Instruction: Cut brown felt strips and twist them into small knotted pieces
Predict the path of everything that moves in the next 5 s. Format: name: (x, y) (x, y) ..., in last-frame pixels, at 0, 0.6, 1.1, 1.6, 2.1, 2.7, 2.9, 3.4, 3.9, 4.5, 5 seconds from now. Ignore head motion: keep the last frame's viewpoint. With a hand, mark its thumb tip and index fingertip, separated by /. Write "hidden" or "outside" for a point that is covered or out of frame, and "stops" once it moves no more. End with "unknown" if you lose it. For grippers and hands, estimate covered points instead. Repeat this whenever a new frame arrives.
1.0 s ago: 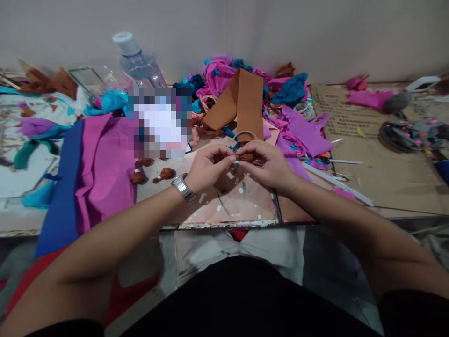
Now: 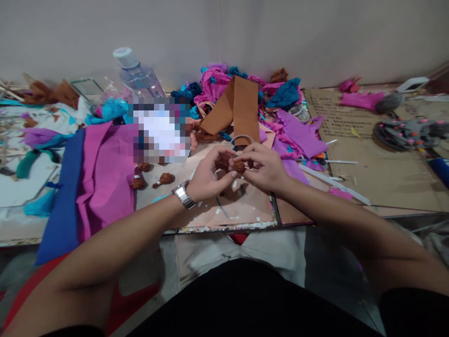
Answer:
left hand: (238, 174)/(236, 155) (238, 170)/(233, 158) (236, 166)/(231, 158) (237, 167)/(231, 158) (237, 169)/(230, 166) (238, 173)/(234, 163) stops
right hand: (237, 167)/(233, 161) (239, 167)/(235, 159) (239, 166)/(234, 158) (242, 163)/(235, 159) (244, 165)/(238, 146) (243, 165)/(235, 152) (243, 165)/(233, 153) (244, 165)/(233, 153) (245, 166)/(236, 151) (243, 168)/(232, 157) (243, 166)/(235, 151)

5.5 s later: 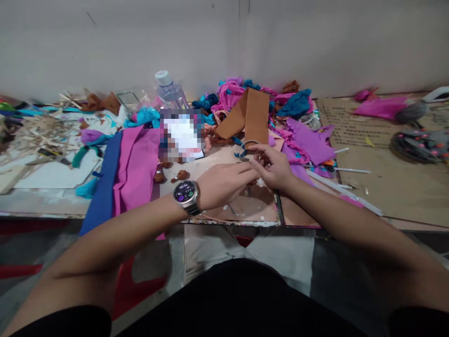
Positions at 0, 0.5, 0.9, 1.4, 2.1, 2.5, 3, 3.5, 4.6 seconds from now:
small brown knotted felt piece: (202, 164) (170, 162) (174, 165) (175, 165) hidden hidden hidden hidden (180, 164)
long brown felt strip: (251, 114) (251, 114) (251, 114) (251, 114) (251, 114) (251, 113) (247, 119) (247, 130) (245, 151)
thin white tape roll: (253, 148) (253, 148) (253, 148) (253, 148) (253, 148) (254, 155) (272, 133) (273, 133) (257, 143)
left hand: (246, 182)/(255, 181) (174, 167)/(175, 161) (183, 164)/(175, 163) (177, 162)/(170, 153) (216, 162)/(210, 163) (242, 130)/(240, 136) (235, 130)/(227, 135) (241, 162)/(228, 163) (235, 153)/(234, 158)
right hand: (251, 163)/(249, 150) (252, 166)/(246, 154) (252, 166)/(245, 154) (251, 167)/(245, 155) (252, 161)/(256, 159) (259, 154)/(252, 147) (275, 142)/(272, 132) (267, 146)/(267, 125) (254, 175)/(240, 180)

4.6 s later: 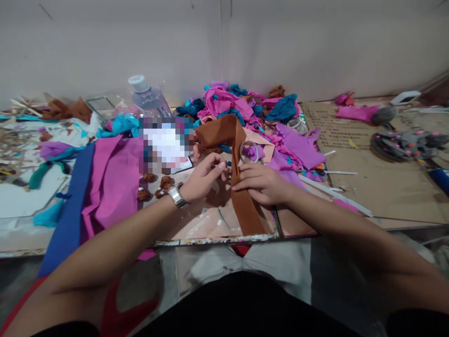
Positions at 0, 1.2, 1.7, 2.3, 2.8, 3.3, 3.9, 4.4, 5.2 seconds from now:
long brown felt strip: (237, 161) (233, 184) (234, 181) (233, 181) (225, 188) (224, 186) (227, 192) (230, 186) (231, 176)
left hand: (227, 165)/(226, 168) (235, 189)/(217, 191) (234, 185)/(218, 190) (235, 188)/(221, 183) (233, 178)/(223, 180) (222, 170)/(214, 171) (231, 182)/(226, 177) (226, 172)/(221, 170) (221, 165)/(218, 150)
right hand: (248, 186)/(234, 193) (239, 209)/(226, 220) (243, 182)/(235, 178) (240, 189)/(235, 187) (236, 200)/(232, 200) (237, 192)/(236, 192) (235, 185)/(231, 177) (246, 168)/(246, 170) (248, 160)/(247, 144)

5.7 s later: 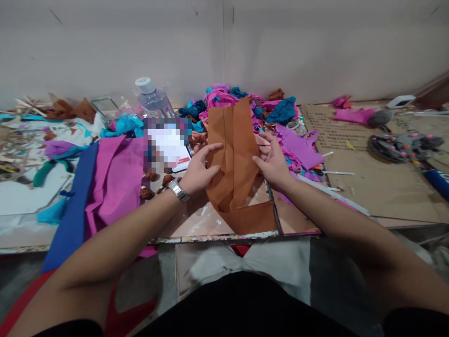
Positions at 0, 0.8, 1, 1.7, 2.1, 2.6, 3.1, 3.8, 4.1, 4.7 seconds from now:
long brown felt strip: (234, 164) (241, 164) (241, 166) (248, 179) (241, 126) (236, 153) stops
pink-handled thread snips: hidden hidden hidden hidden hidden hidden hidden (266, 178) (307, 199) (272, 269)
left hand: (220, 168)/(223, 146) (227, 166)/(225, 151) (228, 176)/(232, 159) (225, 181)/(237, 158) (225, 169)/(224, 141) (220, 168)/(215, 142) (220, 170)/(222, 153) (222, 173)/(227, 165) (233, 178)/(236, 172) (237, 231)/(247, 218)
right hand: (250, 157)/(257, 134) (255, 157)/(254, 139) (256, 161)/(254, 136) (256, 144)/(260, 119) (247, 108)/(253, 66) (244, 118)/(245, 100) (260, 167)/(260, 168) (270, 181)/(270, 183) (307, 221)/(299, 214) (277, 260)/(256, 256)

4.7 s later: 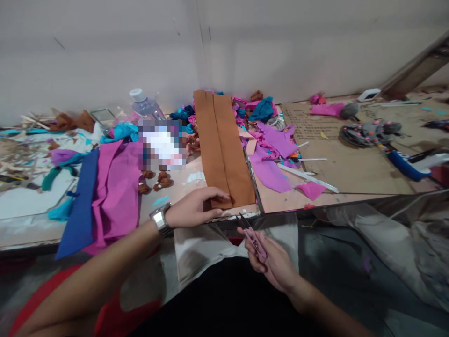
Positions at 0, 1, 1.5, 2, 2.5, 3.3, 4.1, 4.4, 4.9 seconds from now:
pink-handled thread snips: (254, 240) (238, 239) (234, 233) (243, 228) (240, 238) (237, 233) stops
left hand: (222, 210)/(230, 200) (222, 206)/(228, 203) (223, 209)/(228, 204) (224, 213)/(230, 208) (225, 206)/(230, 203) (226, 212)/(231, 207) stops
right hand: (257, 231)/(241, 232) (238, 232)/(227, 228) (234, 229)/(227, 227) (243, 216)/(230, 226) (240, 222)/(228, 231) (237, 217)/(230, 229) stops

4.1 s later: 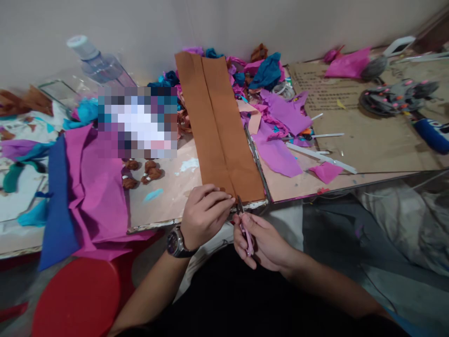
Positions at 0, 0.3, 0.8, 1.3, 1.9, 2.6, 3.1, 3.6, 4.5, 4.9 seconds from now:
long brown felt strip: (218, 128) (218, 128) (218, 128) (217, 127) (218, 128) (218, 132) (219, 132) (220, 133) (222, 139) (223, 139)
left hand: (229, 206)/(234, 202) (228, 206)/(234, 201) (229, 206)/(234, 202) (229, 206)/(234, 202) (228, 207)/(234, 202) (230, 211)/(235, 206) (229, 212)/(235, 207) (228, 209)/(234, 202) (230, 215)/(236, 209) (230, 215)/(237, 210)

